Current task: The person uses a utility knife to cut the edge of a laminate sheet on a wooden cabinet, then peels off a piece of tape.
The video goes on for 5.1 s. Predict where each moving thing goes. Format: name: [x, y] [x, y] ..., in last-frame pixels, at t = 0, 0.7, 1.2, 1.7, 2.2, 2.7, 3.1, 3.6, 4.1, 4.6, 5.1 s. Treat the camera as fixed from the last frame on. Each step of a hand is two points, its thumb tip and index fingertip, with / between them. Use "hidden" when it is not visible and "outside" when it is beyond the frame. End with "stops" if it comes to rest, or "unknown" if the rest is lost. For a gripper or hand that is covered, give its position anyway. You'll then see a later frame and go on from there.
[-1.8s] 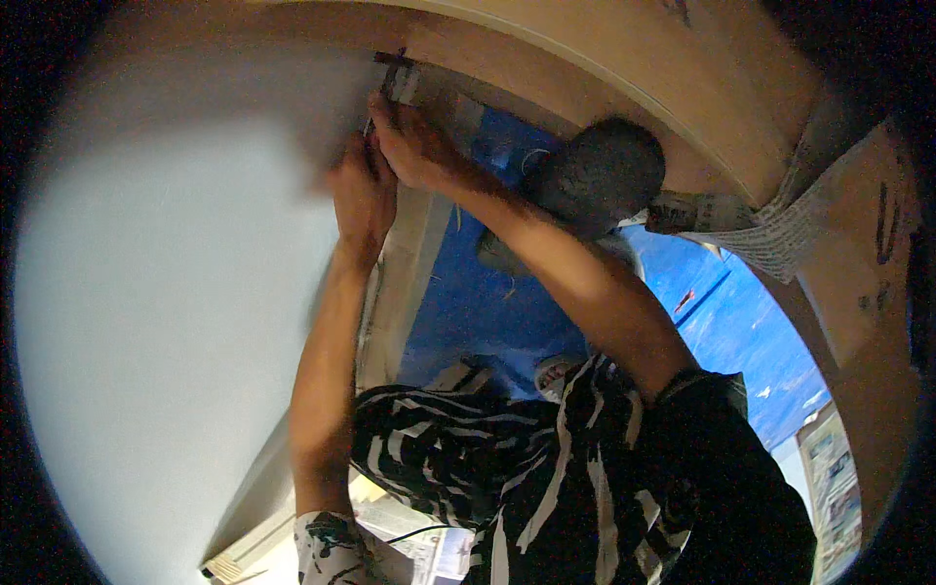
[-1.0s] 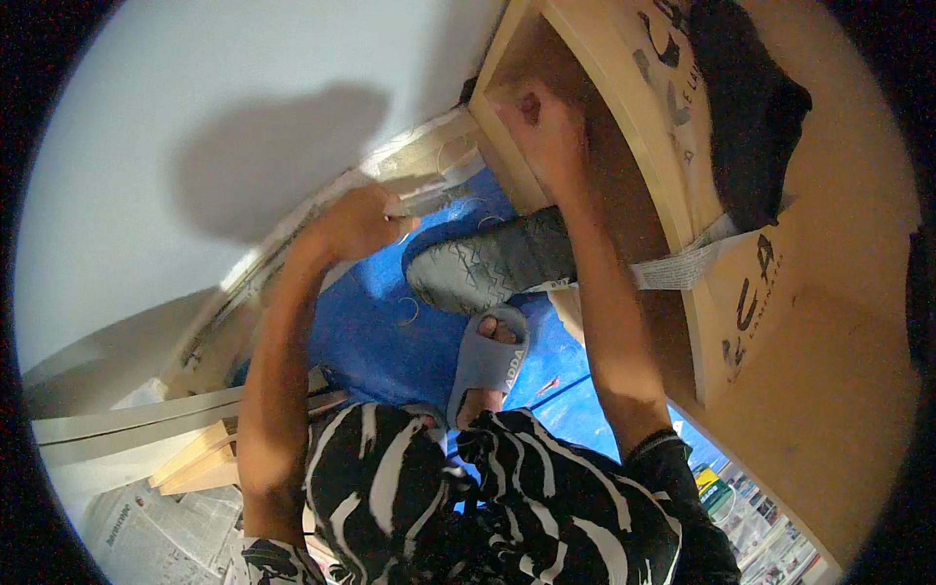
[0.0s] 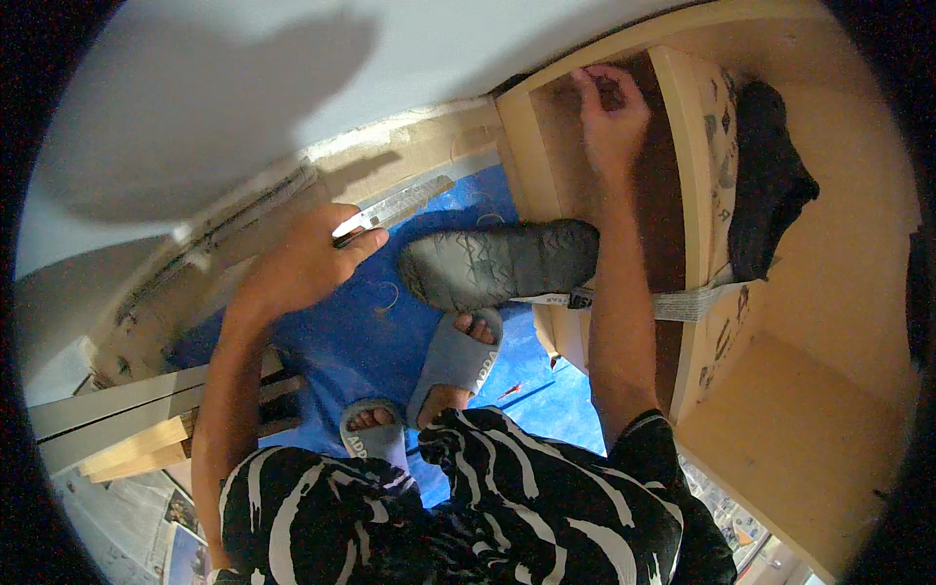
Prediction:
metal utility knife: [386, 211] [403, 208] [467, 137] [501, 70] [512, 66] [495, 63] [503, 66] [508, 70] [510, 71] [507, 73] [512, 80]
left hand: [381, 237]/[362, 241] [399, 233]/[378, 237] [451, 150]/[417, 162] [492, 75]/[474, 75] [477, 79]/[457, 87] [455, 83]/[439, 87] [461, 92]/[452, 91] [466, 92]/[455, 90] [470, 93]/[461, 92] [470, 96]/[465, 89] [479, 98]/[470, 94]
right hand: [576, 74]/[586, 73] [588, 67]/[588, 70] [596, 73]/[588, 75] [503, 89]/[491, 91] [507, 59]/[488, 70] [495, 60]/[476, 72] [506, 69]/[490, 74] [513, 72]/[495, 73] [513, 73]/[495, 75] stops

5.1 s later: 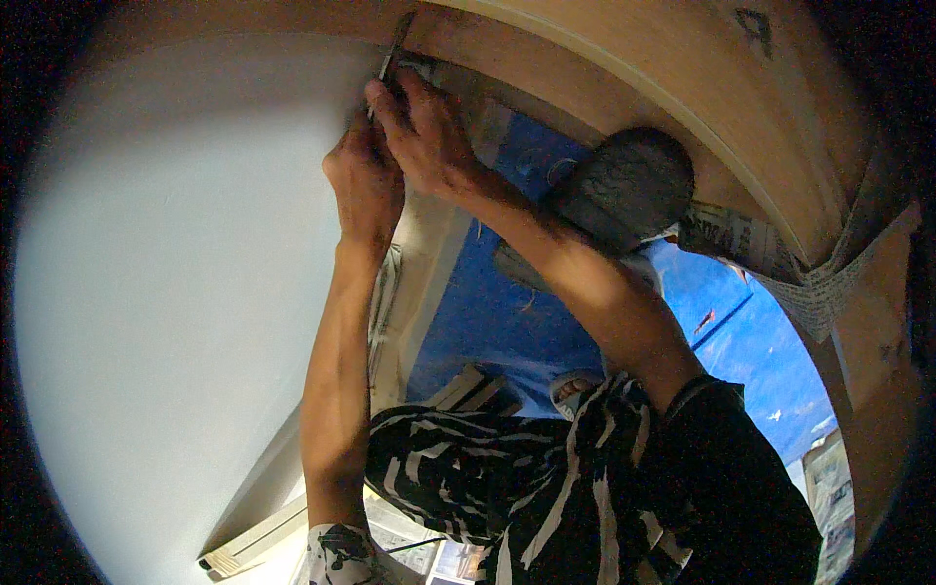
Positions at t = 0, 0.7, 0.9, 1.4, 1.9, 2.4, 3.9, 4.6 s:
metal utility knife: [386, 70] [373, 78] [370, 79] [392, 82] [388, 81] [397, 87] [594, 118] [499, 48]
left hand: [386, 120]/[384, 119] [385, 130]/[377, 129] [382, 131]/[375, 126] [392, 133]/[390, 130] [396, 131]/[392, 129] [406, 127]/[395, 116] [405, 31]/[415, 32] [367, 26]/[363, 24]
right hand: [369, 87]/[382, 88] [356, 107]/[366, 99] [352, 102]/[362, 91] [379, 98]/[389, 94] [373, 107]/[381, 98] [386, 103]/[393, 101] [586, 147]/[588, 126] [493, 76]/[514, 56]

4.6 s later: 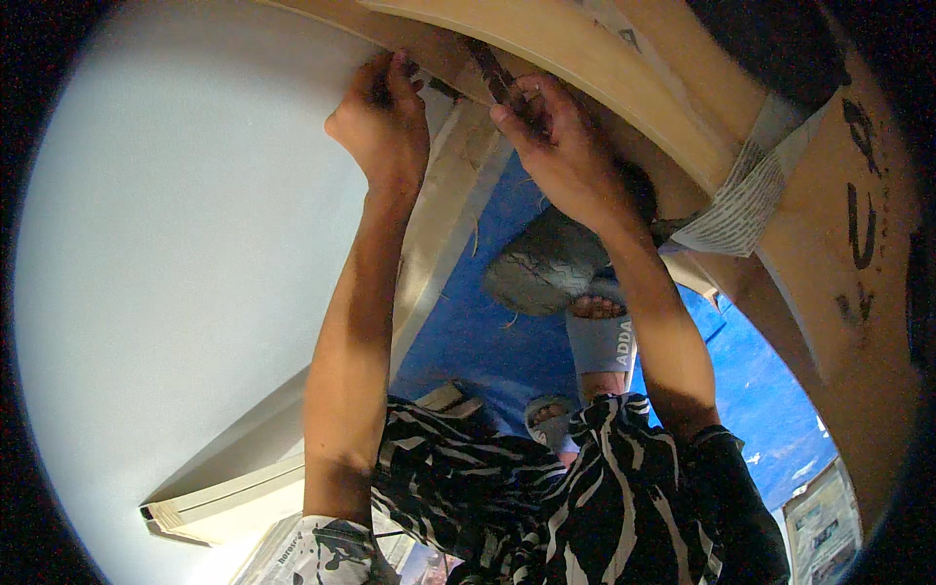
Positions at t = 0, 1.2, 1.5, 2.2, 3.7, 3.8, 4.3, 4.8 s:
metal utility knife: [505, 91] [505, 201] [580, 236] [768, 460] hidden hidden hidden hidden
left hand: [402, 57]/[399, 54] [360, 38]/[354, 36] [368, 36]/[361, 28] [355, 27]/[350, 29] unknown
right hand: [497, 113]/[516, 99] [498, 175]/[496, 171] [578, 247]/[579, 233] [758, 490]/[756, 445] unknown

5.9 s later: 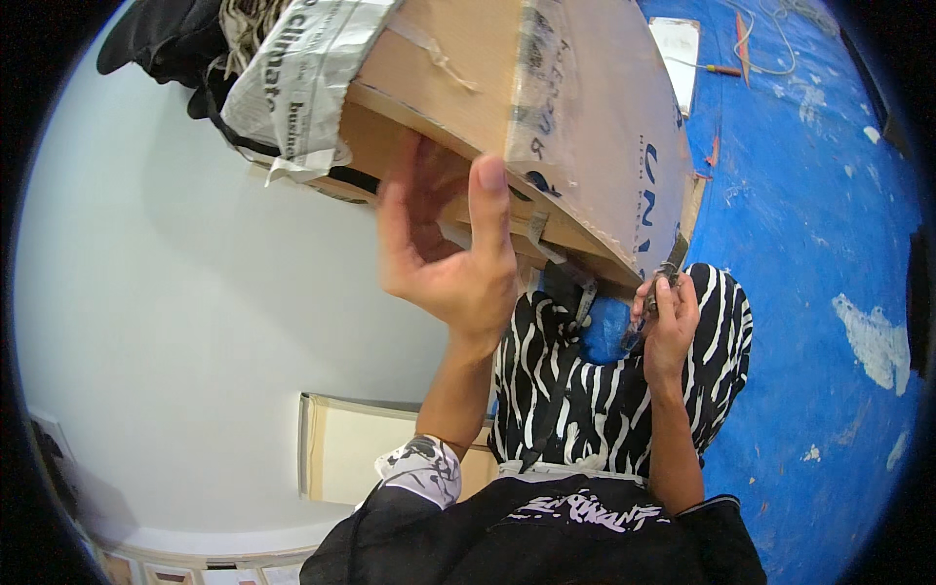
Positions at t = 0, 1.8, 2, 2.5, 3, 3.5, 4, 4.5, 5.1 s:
metal utility knife: [658, 290] [632, 136] [554, 107] [440, 78] [425, 101] [392, 93] [365, 101] [372, 135] [574, 111]
left hand: [475, 151]/[432, 137] [445, 174]/[429, 141] [361, 124]/[379, 87] [348, 66]/[341, 38] [422, 87]/[410, 69] [444, 70]/[405, 41] [420, 60]/[388, 43] [390, 84]/[360, 66] [434, 69]/[417, 54]
right hand: [663, 277]/[654, 280] [629, 127]/[601, 67] [550, 108]/[540, 60] [448, 110]/[434, 60] [412, 76]/[441, 66] [369, 55]/[405, 49] [341, 58]/[377, 60] [366, 97]/[371, 89] [541, 95]/[577, 61]

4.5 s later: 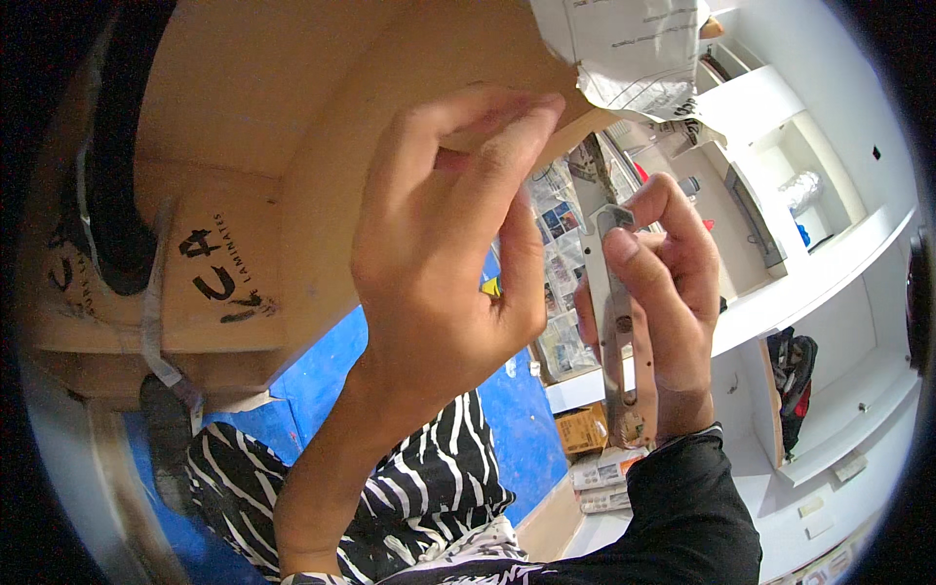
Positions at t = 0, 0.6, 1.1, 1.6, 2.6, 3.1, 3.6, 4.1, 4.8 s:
metal utility knife: [620, 292] [580, 285] [529, 369] [634, 376] [621, 357] [668, 364] [539, 382] [516, 377] [457, 367]
left hand: [531, 182]/[552, 114] [572, 222]/[580, 197] [584, 233]/[541, 208] [707, 333]/[639, 300] [772, 187]/[739, 101] [760, 218]/[731, 127] [637, 300]/[656, 271] [632, 295]/[649, 286] [593, 270]/[610, 252]
right hand: [616, 232]/[626, 236] [578, 273]/[567, 249] [546, 314]/[517, 315] [626, 311]/[653, 347] [591, 275]/[633, 313] [634, 289]/[689, 305] [532, 333]/[531, 360] [515, 339]/[506, 359] [472, 353]/[441, 385]

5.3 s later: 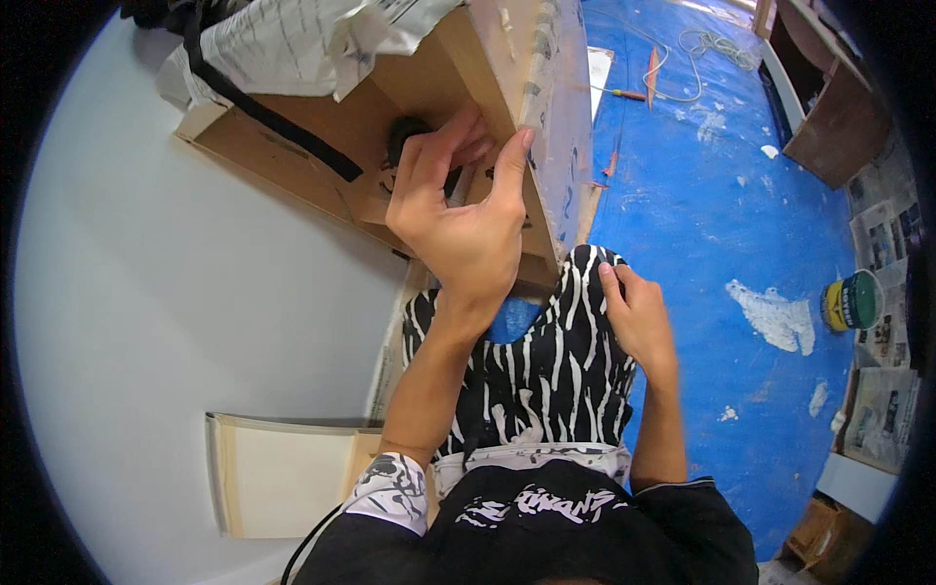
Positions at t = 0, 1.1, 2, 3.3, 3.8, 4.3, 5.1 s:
metal utility knife: hidden [618, 276] [507, 236] [504, 223] [495, 215] [493, 229] [479, 201]
left hand: [523, 139]/[477, 109] [503, 170]/[503, 142] [512, 318]/[523, 311] [501, 302]/[521, 279] [493, 284]/[513, 287] [491, 292]/[514, 306] [478, 261]/[512, 235]
right hand: [609, 265]/[614, 289] [634, 253]/[612, 234] [514, 181]/[488, 189] [502, 157]/[491, 178] [498, 142]/[486, 165] [501, 162]/[485, 181] [476, 123]/[468, 152]

